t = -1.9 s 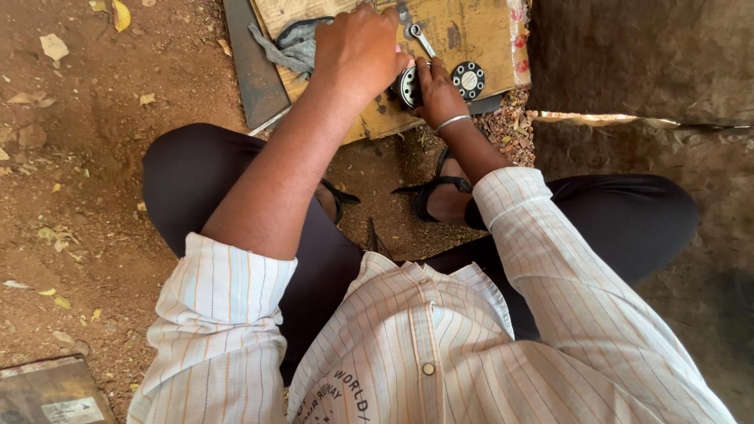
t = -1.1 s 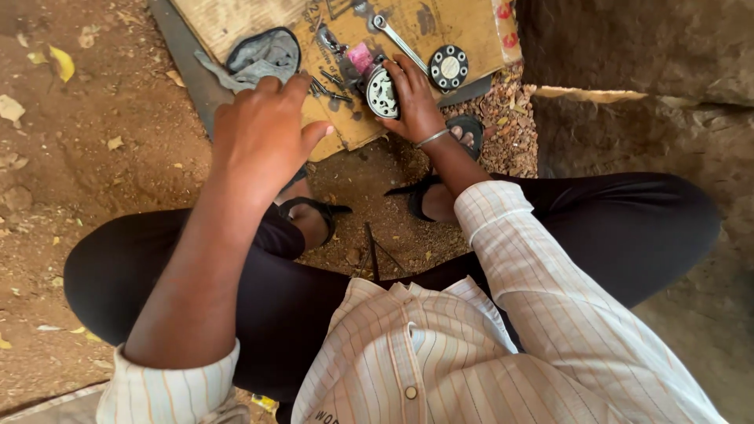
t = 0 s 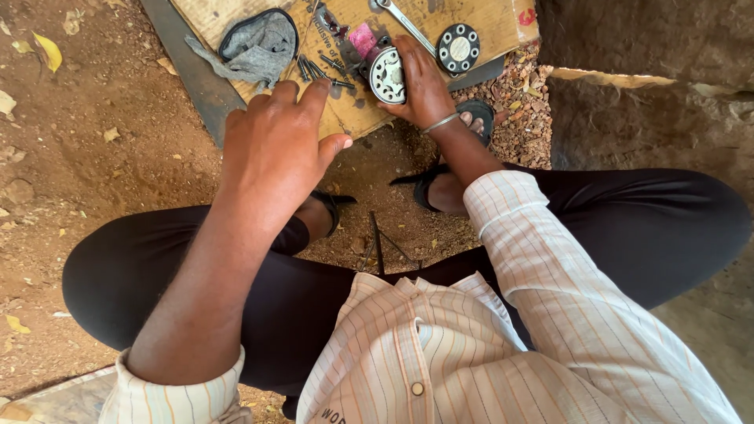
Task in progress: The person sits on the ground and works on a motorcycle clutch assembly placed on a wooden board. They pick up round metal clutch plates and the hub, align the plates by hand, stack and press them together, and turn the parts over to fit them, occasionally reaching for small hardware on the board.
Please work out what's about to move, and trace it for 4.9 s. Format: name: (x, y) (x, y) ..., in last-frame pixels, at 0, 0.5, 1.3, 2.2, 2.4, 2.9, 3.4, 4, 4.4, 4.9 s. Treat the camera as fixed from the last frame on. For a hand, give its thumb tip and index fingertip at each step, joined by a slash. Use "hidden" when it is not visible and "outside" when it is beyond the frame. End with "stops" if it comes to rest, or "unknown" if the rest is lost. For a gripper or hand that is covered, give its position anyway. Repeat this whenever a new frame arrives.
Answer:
round metal hub assembly with silver gear face: (389, 75) (387, 75) (388, 73) (387, 74) (387, 75) (387, 75) (390, 81) (380, 88) stops
right hand: (380, 108)/(395, 37) (373, 108)/(400, 36) (366, 102)/(409, 36) (372, 102)/(389, 37) (368, 100)/(392, 35) (369, 96)/(397, 32) (381, 105)/(413, 40) (394, 108)/(391, 42) (392, 105)/(398, 39) (390, 103)/(404, 40)

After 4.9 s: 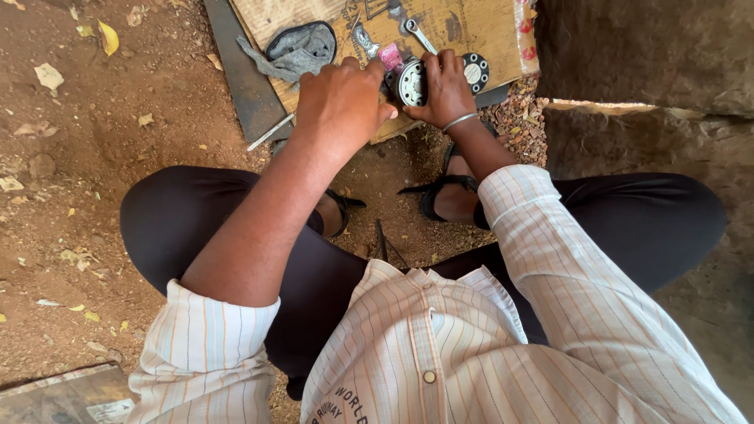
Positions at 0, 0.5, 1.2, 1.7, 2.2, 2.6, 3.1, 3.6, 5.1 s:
round metal hub assembly with silver gear face: (411, 84) (411, 81) (413, 78) (429, 84) (429, 84) (429, 84) (429, 84) (408, 91) (404, 94)
left hand: (395, 114)/(373, 70) (393, 111)/(372, 69) (396, 113)/(375, 67) (378, 125)/(362, 78) (385, 132)/(371, 88) (390, 132)/(378, 84) (388, 131)/(376, 82) (391, 128)/(380, 79) (390, 135)/(377, 89)
right hand: (409, 111)/(427, 56) (407, 107)/(430, 53) (403, 106)/(434, 52) (484, 55)/(470, 53) (471, 49)/(457, 49) (470, 40)/(456, 40) (458, 47)/(453, 45) (400, 128)/(413, 62) (402, 120)/(414, 62)

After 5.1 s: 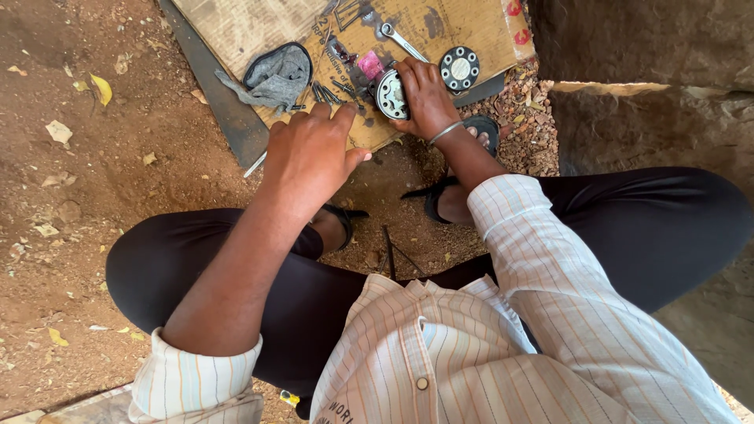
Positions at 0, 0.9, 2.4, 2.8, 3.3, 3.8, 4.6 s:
round metal hub assembly with silver gear face: (392, 95) (386, 90) (408, 93) (418, 87) (409, 96) stops
left hand: (366, 155)/(347, 109) (367, 156)/(349, 108) (368, 167)/(341, 124) (386, 118)/(365, 97) (407, 91)/(392, 74) (405, 97)/(394, 80) (379, 155)/(349, 134)
right hand: (396, 121)/(398, 61) (364, 111)/(384, 40) (410, 93)/(429, 65) (420, 77)/(431, 63) (419, 86)/(432, 82) (420, 92)/(435, 84) (462, 101)/(480, 50)

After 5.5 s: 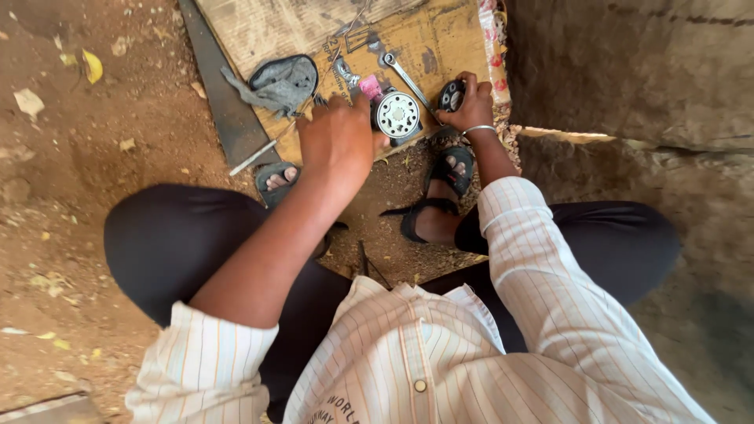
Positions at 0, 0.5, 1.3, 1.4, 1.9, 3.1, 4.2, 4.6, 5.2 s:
black round end cap with bolt holes: (452, 97) (394, 127) (394, 127) (394, 127) (394, 127) (398, 115) stops
left hand: (386, 141)/(352, 103) (377, 98)/(345, 63) (382, 88)/(354, 52) (382, 86)/(355, 53) (381, 99)/(351, 61) (389, 117)/(353, 77) (386, 117)/(351, 85) stops
right hand: (440, 116)/(461, 76) (409, 131)/(414, 84) (406, 116)/(424, 80) (405, 115)/(423, 81) (398, 127)/(415, 81) (399, 133)/(398, 84) (395, 132)/(416, 79) stops

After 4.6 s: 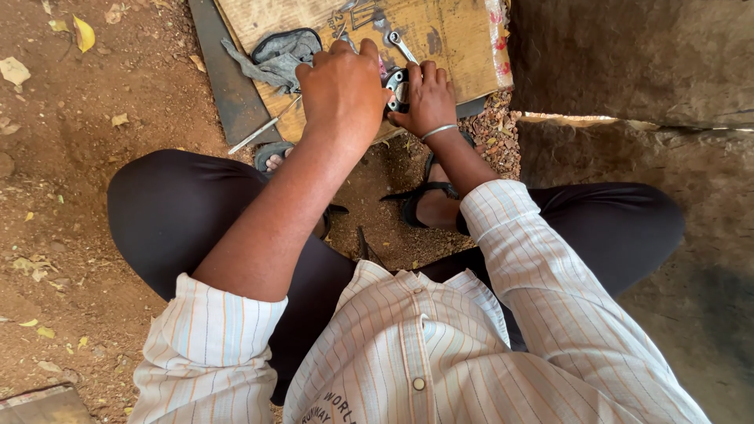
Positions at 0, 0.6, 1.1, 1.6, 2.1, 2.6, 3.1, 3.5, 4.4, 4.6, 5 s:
black round end cap with bolt holes: (398, 91) (398, 93) (397, 92) (396, 92) (410, 88) (433, 120) (465, 161) (494, 201) (516, 132) (488, 112) (461, 93)
flat grey perforated metal plate: hidden hidden hidden hidden hidden (497, 113) (507, 226) (485, 233) (435, 162) (446, 152) (434, 20)
left hand: (389, 95)/(355, 64) (391, 98)/(358, 64) (391, 100)/(356, 63) (390, 100)/(356, 65) (390, 94)/(359, 47) (407, 95)/(378, 58) (473, 232)/(496, 159) (486, 280)/(523, 231) (400, 174)/(480, 114) (409, 132)/(482, 112) outside
right hand: (395, 118)/(414, 64) (395, 119)/(413, 64) (398, 119)/(407, 62) (397, 119)/(405, 60) (396, 113)/(414, 59) (529, 125)/(481, 83) (566, 261)/(491, 183) (517, 244)/(480, 185) (552, 129)/(523, 125) (499, 106)/(493, 103) (450, 111)/(478, 75)

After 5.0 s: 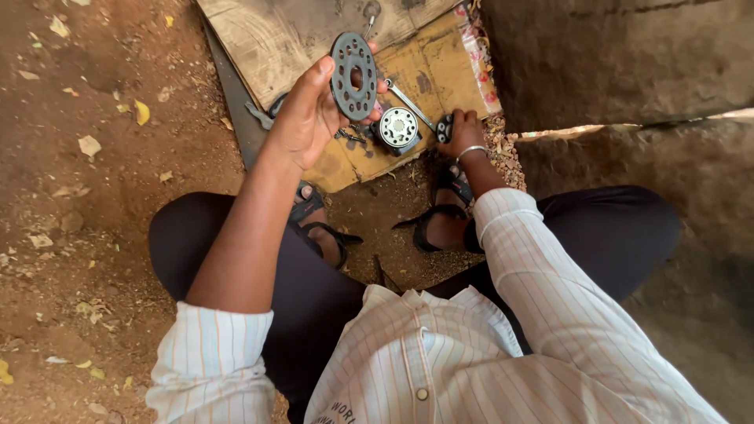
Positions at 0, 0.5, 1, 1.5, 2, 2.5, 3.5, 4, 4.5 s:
flat grey perforated metal plate: (355, 77) (375, 80) (406, 89) (456, 177) (466, 202) (465, 232) (455, 225) (465, 146) (424, 129)
left hand: (328, 65)/(370, 50) (325, 47)/(403, 56) (404, 122)/(407, 60) (460, 218)/(470, 151) (432, 201)/(451, 190) (461, 283)/(470, 214) (440, 261)/(443, 199) unknown
right hand: (435, 146)/(456, 111) (435, 134)/(443, 95) (478, 59)/(478, 57) (480, 167)/(473, 159) (467, 203)/(454, 188) (454, 227)/(440, 204) (488, 233)/(450, 198) (452, 160)/(474, 124) (419, 147)/(434, 105)

